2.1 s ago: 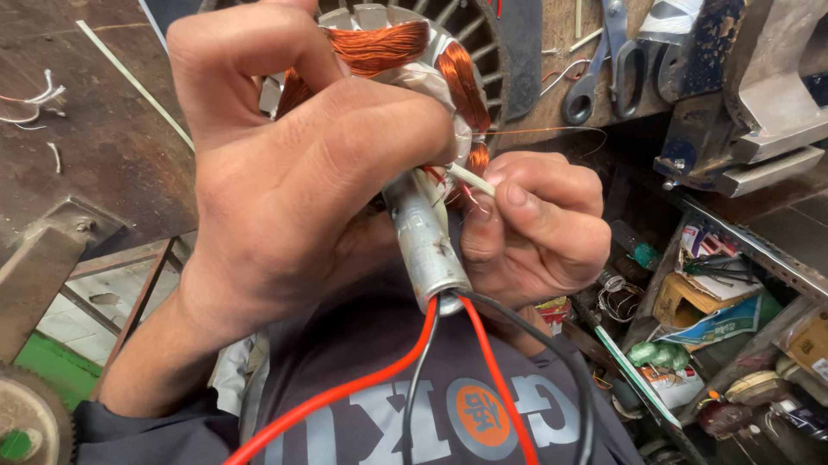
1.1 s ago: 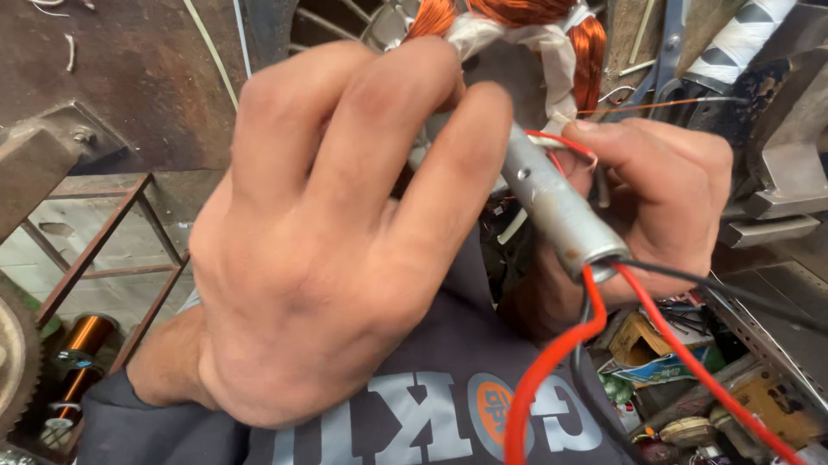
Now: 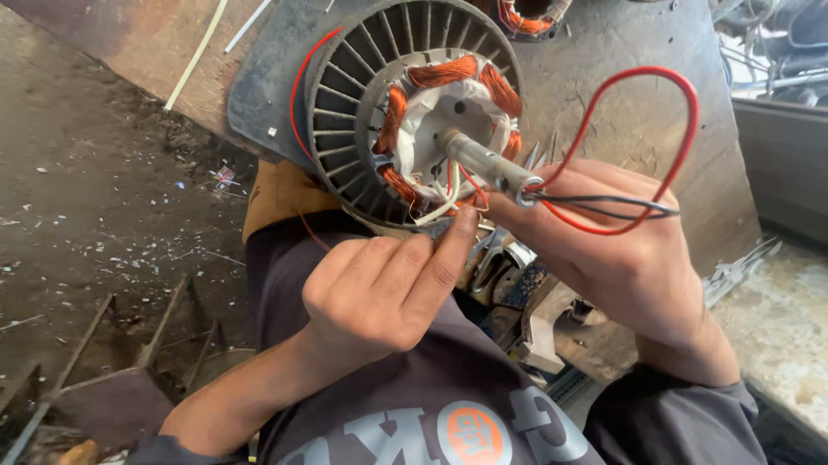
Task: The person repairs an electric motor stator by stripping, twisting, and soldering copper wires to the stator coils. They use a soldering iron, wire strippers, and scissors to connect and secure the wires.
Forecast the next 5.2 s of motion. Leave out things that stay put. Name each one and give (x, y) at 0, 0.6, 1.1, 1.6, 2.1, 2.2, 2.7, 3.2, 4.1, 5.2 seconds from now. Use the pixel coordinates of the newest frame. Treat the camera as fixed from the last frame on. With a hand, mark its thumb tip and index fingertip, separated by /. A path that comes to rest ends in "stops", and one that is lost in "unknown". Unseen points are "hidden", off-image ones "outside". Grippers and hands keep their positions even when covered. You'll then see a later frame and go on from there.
motor stator with copper coils and shaft: (448, 139) (459, 149) (458, 145) (453, 146) (455, 153) (452, 152) (455, 152) (460, 157) (452, 167) (465, 148)
left hand: (435, 244)/(470, 202) (454, 265)/(459, 235) (476, 249)/(422, 177) (463, 223)/(440, 158) (430, 250)/(449, 218) (433, 246)/(444, 218) (433, 256)/(447, 227) (442, 253)/(455, 225) (436, 238)/(446, 209) (485, 220)/(488, 196)
right hand: (506, 221)/(495, 195) (528, 223)/(508, 173) (533, 228)/(492, 155) (522, 213)/(489, 158) (509, 231)/(506, 185) (511, 234)/(497, 195) (494, 227)/(496, 197) (496, 240)/(492, 198) (520, 250)/(480, 217) (502, 227)/(541, 185)

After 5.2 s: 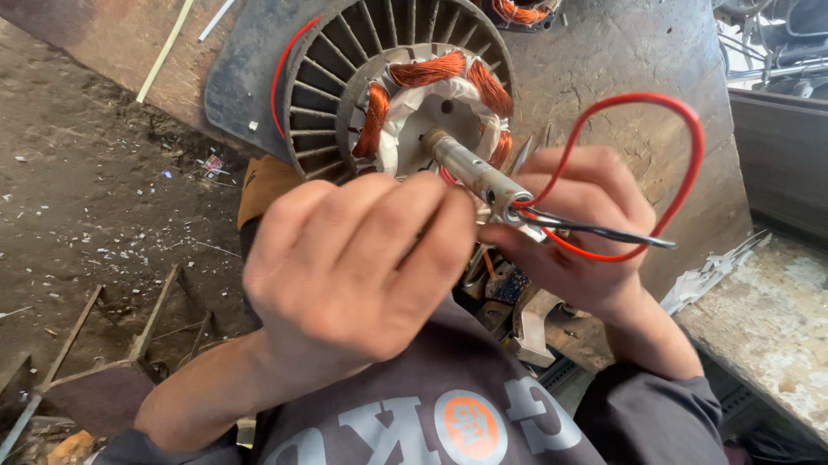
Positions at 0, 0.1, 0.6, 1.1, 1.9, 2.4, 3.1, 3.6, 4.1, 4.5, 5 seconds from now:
motor stator with copper coils and shaft: (433, 136) (436, 138) (444, 146) hidden hidden hidden (421, 146) (420, 139) (423, 137) (426, 144) (430, 153)
left hand: (452, 214)/(453, 187) (441, 197)/(433, 167) (430, 211)/(414, 158) (430, 220)/(408, 159) (438, 225)/(400, 150) unknown
right hand: (475, 224)/(516, 179) (468, 233)/(482, 202) (487, 214)/(478, 194) (522, 177)/(530, 160) (523, 171)/(526, 148) (507, 193)/(503, 170) (462, 196)/(454, 176) (455, 185)/(469, 170) (472, 196)/(473, 173) (490, 181)/(483, 153) (488, 196)/(451, 178)

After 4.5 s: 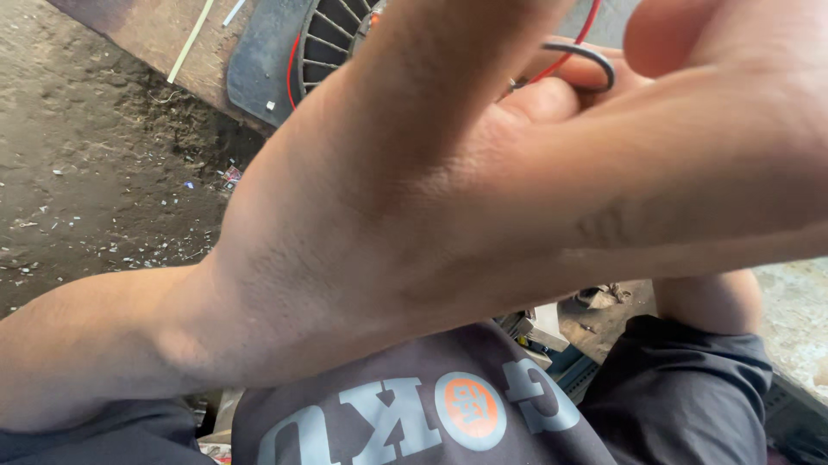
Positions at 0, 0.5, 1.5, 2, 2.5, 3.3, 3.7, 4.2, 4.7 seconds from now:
motor stator with copper coils and shaft: (438, 70) (443, 76) (450, 68) (470, 68) (466, 62) (455, 71) (466, 70) (468, 73) (459, 62)
left hand: (492, 176)/(528, 150) (442, 193)/(416, 140) (407, 129)/(411, 118) (423, 144)/(458, 100) (400, 155)/(439, 102) (453, 143)/(472, 104) (468, 134)/(529, 78) (474, 134)/(515, 88) (420, 167)/(453, 114)
right hand: (509, 116)/(500, 84) (507, 134)/(466, 112) (468, 147)/(458, 112) (497, 150)/(493, 99) (524, 130)/(501, 78) (522, 184)/(521, 143) (544, 147)/(545, 129) (558, 141)/(568, 121) (640, 136)/(685, 84)

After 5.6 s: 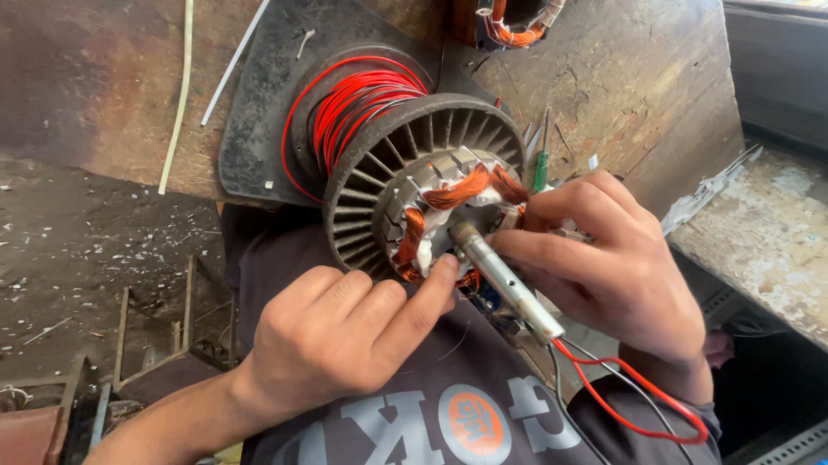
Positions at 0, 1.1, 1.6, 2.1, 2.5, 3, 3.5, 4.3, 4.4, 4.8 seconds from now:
motor stator with copper coils and shaft: (461, 226) (402, 255) (418, 269) (431, 281) (440, 329) (513, 333) (449, 233) (468, 259) (454, 237) (446, 241)
large ribbed spool of red wire: (395, 161) (372, 176) (370, 183) (368, 189) (366, 184) (393, 164) stops
left hand: (436, 295)/(447, 256) (394, 330)/(415, 311) (372, 349)/(374, 320) (378, 368)/(398, 338) (440, 363)/(398, 322) (414, 376)/(444, 359) (412, 364)/(442, 343) (449, 337)/(474, 320) (448, 360)/(479, 345) (401, 304)/(446, 279)
right hand: (516, 264)/(496, 235) (494, 260)/(489, 214) unknown

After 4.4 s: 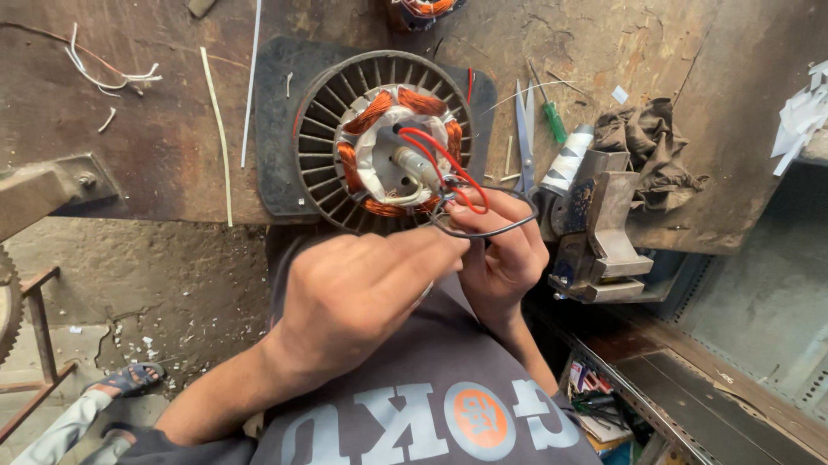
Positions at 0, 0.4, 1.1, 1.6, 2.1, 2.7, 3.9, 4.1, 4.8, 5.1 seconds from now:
motor stator with copper coils and shaft: (400, 152) (397, 161) (406, 159) (410, 157) (401, 164) (398, 173) (389, 159) (389, 159) (380, 169) (376, 173)
short cream insulation sleeve: (508, 155) (508, 155) (508, 155) (508, 155) (508, 155) hidden hidden (526, 223) (506, 294) (451, 292)
left hand: (433, 267)/(442, 232) (378, 231)/(401, 189) (390, 234)/(411, 195) (412, 218)/(422, 203) (407, 220)/(414, 201) (412, 222)/(403, 222) (370, 263)/(385, 240) (388, 241)/(407, 215) (384, 227)/(417, 200) (389, 222)/(421, 206)
right hand: (455, 216)/(463, 209) (452, 223)/(452, 224) (480, 232)/(494, 221) (451, 217)/(469, 206) (436, 198)/(464, 196) (448, 185)/(462, 173) (528, 169)/(535, 169) (523, 225)/(531, 212) (464, 261)/(478, 256) (429, 249)/(454, 239)

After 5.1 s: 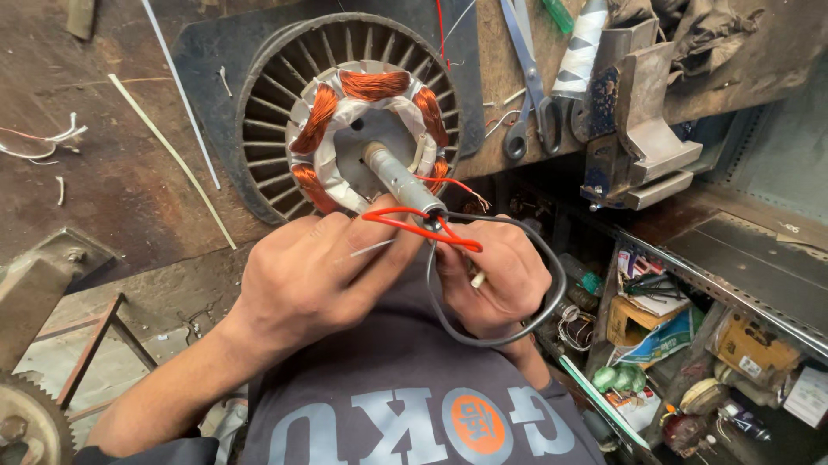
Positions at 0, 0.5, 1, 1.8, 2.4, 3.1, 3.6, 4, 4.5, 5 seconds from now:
motor stator with copper coils and shaft: (371, 150) (372, 156) (383, 151) (388, 157) (391, 156) (392, 149) (391, 146) (395, 145) (383, 144) (379, 138)
short cream insulation sleeve: (477, 279) (501, 276) (527, 273) (535, 230) (540, 244) (525, 236) hidden hidden hidden hidden
left hand: (386, 238)/(416, 217) (399, 256)/(418, 228) (399, 251)/(426, 219) (425, 243)/(463, 197) (424, 241)/(452, 202) (406, 236)/(428, 209) (418, 223)/(446, 189) (409, 229)/(440, 189) (391, 222)/(407, 196) (379, 210)/(386, 198)
right hand: (440, 253)/(466, 236) (467, 263)/(459, 252) (476, 264)/(480, 244) (502, 236)/(519, 222) (493, 255)/(526, 222) (482, 238)/(512, 227) (484, 237)/(507, 225) (478, 233)/(488, 220) (452, 221)/(471, 206) (448, 218)/(466, 200)

